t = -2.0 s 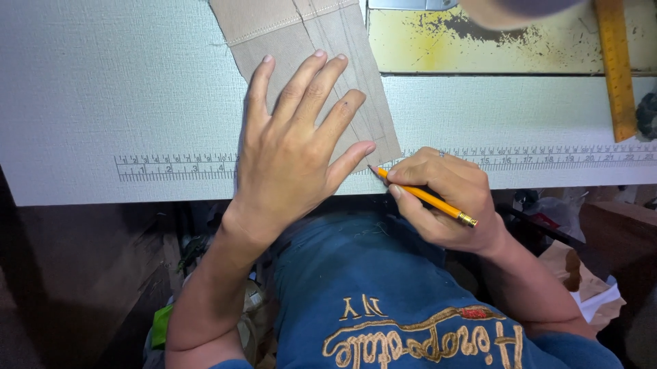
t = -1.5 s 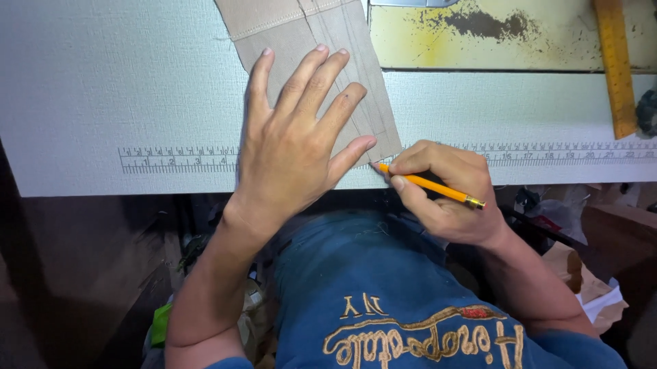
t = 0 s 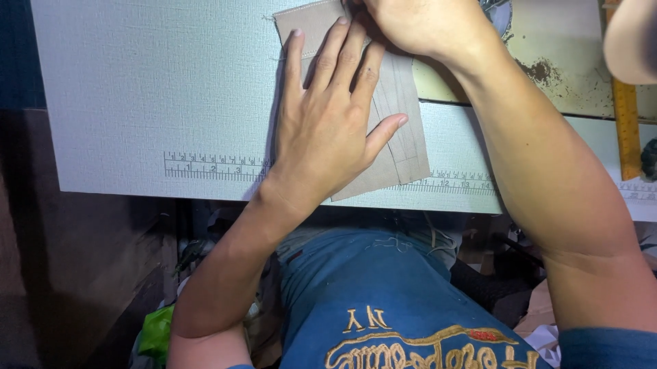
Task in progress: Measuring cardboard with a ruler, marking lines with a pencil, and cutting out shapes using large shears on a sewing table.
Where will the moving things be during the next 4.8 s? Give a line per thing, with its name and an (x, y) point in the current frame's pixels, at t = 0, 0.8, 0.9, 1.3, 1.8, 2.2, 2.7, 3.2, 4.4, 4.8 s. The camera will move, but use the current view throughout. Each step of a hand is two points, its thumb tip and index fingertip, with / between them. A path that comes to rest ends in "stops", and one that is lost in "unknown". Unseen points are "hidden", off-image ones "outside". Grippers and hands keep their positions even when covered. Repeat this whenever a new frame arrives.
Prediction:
yellow pencil: hidden (441, 91) (440, 91) (474, 85) (417, 87) (466, 123) (448, 128) (449, 132) (536, 108) outside
yellow ruler: (624, 103) (624, 103) (624, 103) (624, 103) (624, 103) (624, 103) (624, 103) (624, 103) (624, 103) (621, 70)
narrow cardboard template: (395, 97) (393, 95) (394, 95) (401, 90) (407, 91) (382, 110) (379, 116) (379, 116) (379, 116) (383, 132)
beige fabric pocket piece: (344, 97) (345, 98) (346, 98) (347, 96) (345, 93) (326, 118) (327, 129) stops
left hand: (407, 114)/(377, 41) (418, 149)/(381, 37) (419, 149)/(381, 36) (417, 149)/(399, 40) (418, 149)/(411, 47) (401, 170)/(386, 70) (398, 173)/(382, 75) (397, 176)/(382, 78) (399, 169)/(363, 62) (345, 52)/(329, 56)
right hand: outside/(380, 10) (398, 98)/(406, 101) (398, 99)/(406, 101) (430, 78)/(453, 74) (425, 93)/(432, 88) (420, 114)/(429, 111) (409, 121)/(422, 127) (410, 127)/(426, 131) (467, 79)/(455, 100) (629, 140)/outside

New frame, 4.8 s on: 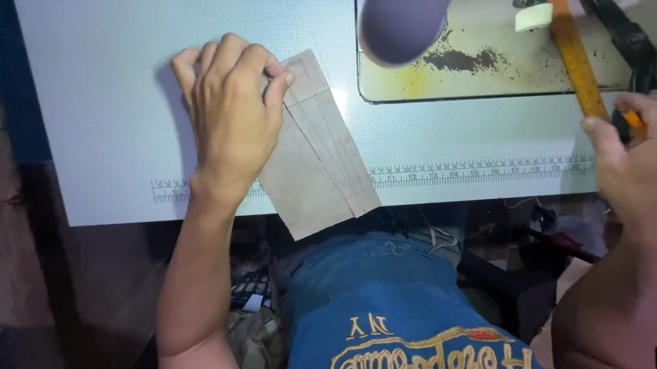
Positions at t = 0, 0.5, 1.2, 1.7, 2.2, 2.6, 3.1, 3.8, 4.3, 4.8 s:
yellow pencil: (634, 121) (624, 116) (457, 252) (403, 241) (411, 238) (413, 239) (476, 235) (335, 76) (560, 283) (563, 144)
yellow ruler: (571, 46) (574, 52) (388, 164) (336, 154) (336, 150) (339, 153) (338, 151) (337, 149) (339, 152) (388, 95)
narrow cardboard template: (326, 138) (336, 75) hidden hidden hidden hidden hidden hidden hidden hidden
left hand: (292, 73)/(275, 79) (248, 10)/(238, 24) (316, 113)/(285, 54) (320, 125)/(298, 77) (320, 123)/(298, 78) (342, 154)/(300, 74) (351, 166)/(298, 74) (350, 166)/(299, 73) (350, 164)/(298, 74) (230, 96)/(197, 52)
right hand: (594, 112)/(622, 92) (577, 121)/(595, 112) (431, 263)/(432, 255) (379, 250)/(387, 248) (389, 248)/(386, 246) (392, 247)/(387, 249) (469, 220)/(444, 226) (328, 82)/(314, 60) (509, 277)/(488, 292) (523, 150)/(511, 144)

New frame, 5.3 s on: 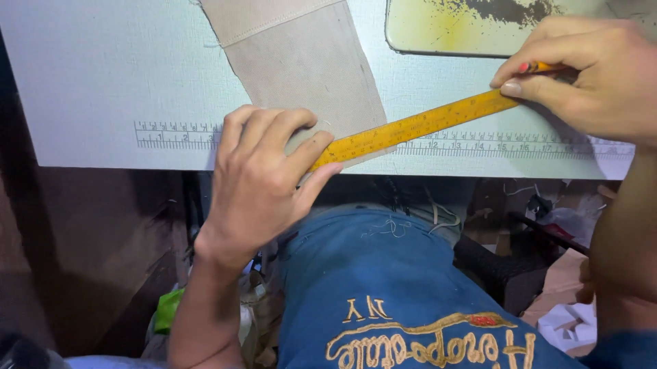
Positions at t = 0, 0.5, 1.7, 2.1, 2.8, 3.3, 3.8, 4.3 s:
yellow pencil: (544, 68) (533, 82) (586, 100) (445, 269) (389, 217) (393, 220) (397, 213) (495, 202)
yellow ruler: (395, 133) (403, 133) (390, 141) (325, 236) (312, 108) (318, 113) (321, 112) (317, 101)
left hand: (340, 161)/(324, 140) (345, 163)/(325, 151) (342, 165)/(322, 160) (302, 218)/(289, 235) (290, 68)/(264, 19) (320, 96)/(265, 11) (343, 127)/(268, 12) (339, 127)/(265, 13)
right hand: (504, 80)/(495, 78) (489, 111)/(492, 78) (548, 90)/(535, 97) (420, 275)/(431, 272) (364, 221)/(376, 241) (367, 225)/(370, 239) (374, 220)/(376, 235) (516, 193)/(461, 196)

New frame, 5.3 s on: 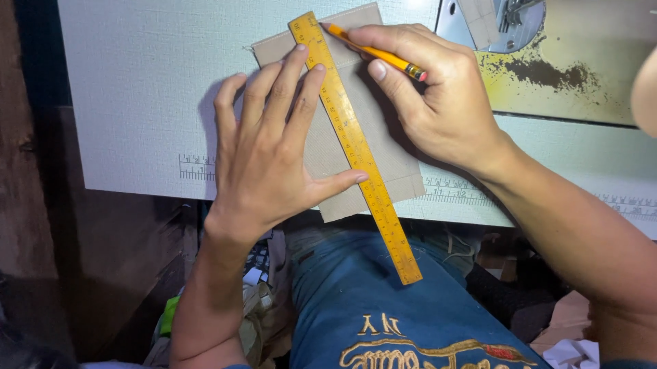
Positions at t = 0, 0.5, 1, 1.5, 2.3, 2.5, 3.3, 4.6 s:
yellow pencil: (375, 52) (371, 69) (402, 187) (421, 259) (530, 279) (522, 290) (504, 291) (398, 304)
yellow ruler: (355, 148) (357, 150) (355, 152) (360, 159) (486, 142) (470, 159) (463, 160) (261, 192)
left hand: (372, 175)/(319, 70) (376, 175)/(320, 73) (371, 176)/(318, 72) (372, 184)/(316, 77) (234, 156)/(236, 134) (237, 154)/(253, 135) (303, 144)/(292, 119) (277, 201)/(304, 200)
right hand: (371, 61)/(353, 35) (362, 77)/(345, 49) (481, 289)/(459, 292) (402, 268)/(401, 271) (496, 281)/(492, 286) (488, 294)/(481, 296) (475, 294)/(471, 298) (377, 307)/(389, 302)

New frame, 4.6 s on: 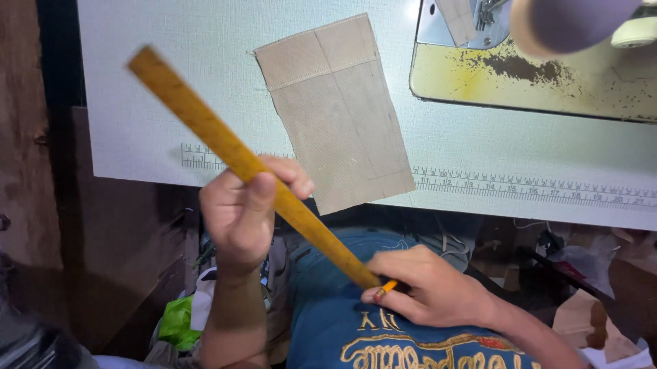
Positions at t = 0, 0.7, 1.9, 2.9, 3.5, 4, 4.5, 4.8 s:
yellow pencil: (388, 288) (524, 220) (513, 187) (519, 190) (521, 189) (523, 194) (520, 194) (515, 191)
yellow ruler: (257, 174) (274, 156) (251, 190) (255, 190) (261, 190) (264, 188) (266, 189) (272, 187)
left hand: (269, 175)/(295, 180) (291, 157)/(304, 128) (297, 189)/(318, 166) (294, 189)/(318, 166) (296, 189)/(318, 167) (293, 185)/(312, 164) stops
right hand: (368, 290)/(380, 287) (614, 216)/(497, 203) (503, 182)/(470, 170) (509, 184)/(478, 170) (514, 184)/(480, 171) (514, 185)/(484, 175) (506, 187)/(487, 174) (499, 185)/(491, 175)

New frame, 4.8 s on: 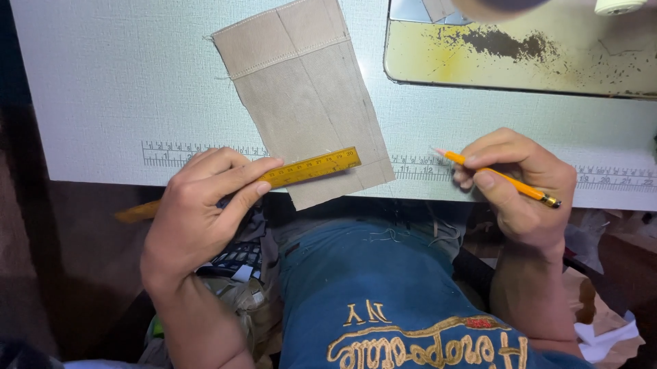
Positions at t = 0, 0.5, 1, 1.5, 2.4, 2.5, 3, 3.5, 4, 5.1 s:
yellow pencil: (497, 177) (488, 173) (479, 175) (479, 174) (484, 174) (485, 174) (440, 190) (427, 181) (426, 183) (513, 191)
yellow ruler: (241, 186) (249, 182) (248, 183) (249, 180) (223, 156) (211, 152) (224, 158) (224, 150) (224, 156) (223, 158)
left hand: (265, 182)/(280, 160) (263, 180)/(274, 159) (263, 179)/(274, 161) (262, 179)/(271, 159) (225, 162)/(224, 153) (217, 157)/(212, 149) (228, 156)/(226, 147) (229, 156)/(226, 150) (227, 156)/(224, 149) (224, 137)/(204, 104)
right hand: (480, 172)/(473, 162) (466, 169)/(462, 157) (457, 173)/(450, 159) (458, 171)/(450, 159) (463, 172)/(455, 158) (463, 172)/(456, 159) (416, 187)/(422, 177) (405, 181)/(410, 174) (405, 182)/(410, 177) (512, 185)/(476, 177)

